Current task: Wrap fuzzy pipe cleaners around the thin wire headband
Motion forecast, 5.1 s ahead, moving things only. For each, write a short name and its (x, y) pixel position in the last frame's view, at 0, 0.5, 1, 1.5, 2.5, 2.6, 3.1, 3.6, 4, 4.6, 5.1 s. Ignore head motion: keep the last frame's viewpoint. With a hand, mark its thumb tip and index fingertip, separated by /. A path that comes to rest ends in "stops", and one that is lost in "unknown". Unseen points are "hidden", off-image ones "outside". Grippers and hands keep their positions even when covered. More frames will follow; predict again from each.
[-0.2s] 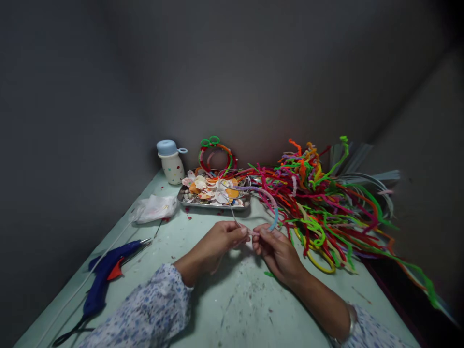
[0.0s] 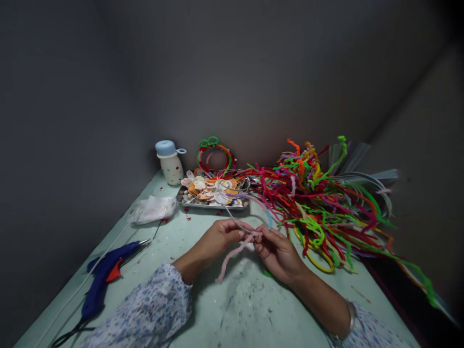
light pink pipe cleaner: (234, 251) (236, 249) (239, 238) (238, 227) (238, 220) (238, 220) (241, 220) (248, 220) (245, 219) (241, 218) (249, 236)
left hand: (249, 233)/(255, 232) (246, 234)/(241, 230) (246, 236)/(247, 234) (252, 239)/(246, 235) (249, 237)/(247, 239) (248, 237)/(247, 239) (247, 235)/(245, 240) (246, 234)/(247, 233) (247, 238)/(253, 237) (246, 236)/(252, 235) (247, 237)/(250, 237)

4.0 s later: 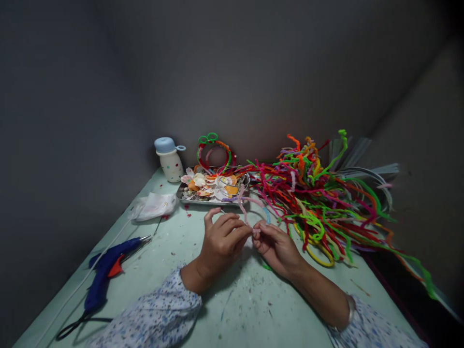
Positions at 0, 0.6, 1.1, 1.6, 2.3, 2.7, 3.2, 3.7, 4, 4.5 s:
light pink pipe cleaner: (245, 215) (240, 213) (249, 231) (250, 231) (251, 232) (251, 232) (251, 233) (250, 235) (246, 247) (250, 258)

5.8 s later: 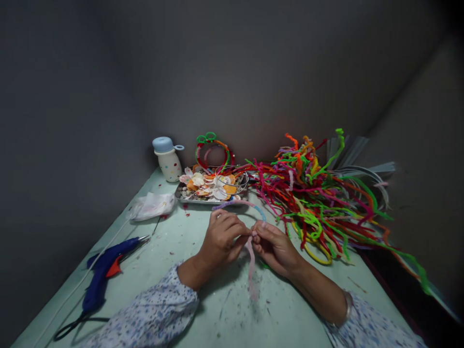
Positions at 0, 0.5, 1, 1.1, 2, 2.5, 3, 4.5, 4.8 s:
wire headband partly wrapped in pastel pipe cleaners: (249, 205) (249, 203) (251, 199) (251, 199) (252, 197) (251, 197) (251, 195) stops
light pink pipe cleaner: (252, 259) (253, 256) (252, 241) (252, 240) (251, 234) (253, 231) (252, 231) (246, 228) (245, 226)

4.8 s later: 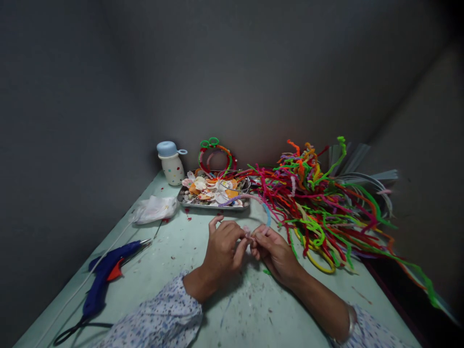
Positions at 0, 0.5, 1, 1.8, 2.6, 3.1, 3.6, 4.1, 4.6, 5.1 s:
wire headband partly wrapped in pastel pipe cleaners: (254, 198) (255, 199) (254, 205) (253, 205) (256, 200) (256, 199) (257, 198) (257, 199) (263, 191) (258, 192)
light pink pipe cleaner: (247, 232) (247, 229) (250, 222) (243, 218) (237, 222) (249, 239) (249, 238) (249, 239) (245, 218) (245, 231)
left hand: (245, 238)/(248, 241) (246, 237)/(248, 239) (247, 237)/(254, 237) (247, 239)/(253, 236) (247, 237)/(251, 236) (246, 237)/(250, 238) (245, 238)/(249, 238) (247, 238)/(249, 240) (238, 227)/(229, 217) (250, 234)/(250, 236)
right hand: (257, 233)/(256, 240) (257, 232)/(256, 239) (261, 228)/(259, 234) (261, 229)/(259, 236) (261, 230)/(258, 237) (258, 231)/(257, 237) (259, 232)/(257, 238) (259, 232)/(258, 239) (264, 226)/(262, 229) (259, 230)/(257, 233)

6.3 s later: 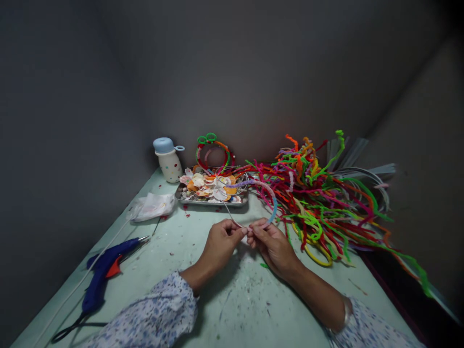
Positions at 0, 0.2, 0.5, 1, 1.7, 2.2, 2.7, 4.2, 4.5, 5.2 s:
wire headband partly wrapped in pastel pipe cleaners: (259, 186) (257, 190) (255, 196) stops
light pink pipe cleaner: (244, 229) (245, 233) (244, 247) (245, 251) (239, 229) (240, 225) (241, 214) stops
left hand: (248, 228)/(244, 236) (250, 227)/(252, 235) (242, 226)/(243, 229) (247, 231)/(247, 229) (248, 232)/(246, 234) (248, 231)/(245, 234) (247, 230)/(246, 233) (244, 232)/(252, 231) stops

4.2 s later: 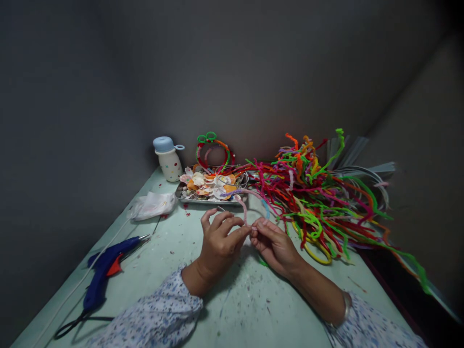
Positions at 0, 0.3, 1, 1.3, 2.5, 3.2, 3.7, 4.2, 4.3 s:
wire headband partly wrapped in pastel pipe cleaners: (253, 195) (253, 195) (253, 195) (254, 194) (254, 194) (254, 194) (255, 193) (256, 187) (256, 186)
light pink pipe cleaner: (244, 210) (244, 210) (243, 212) (247, 230) (248, 231) (248, 230) (242, 222) stops
left hand: (244, 230)/(252, 229) (243, 230)/(252, 229) (243, 229)/(251, 229) (245, 228)/(248, 229) (245, 228)/(247, 230) (245, 228)/(247, 229) (235, 220)/(235, 211) (248, 227)/(248, 223) (249, 227)/(248, 226)

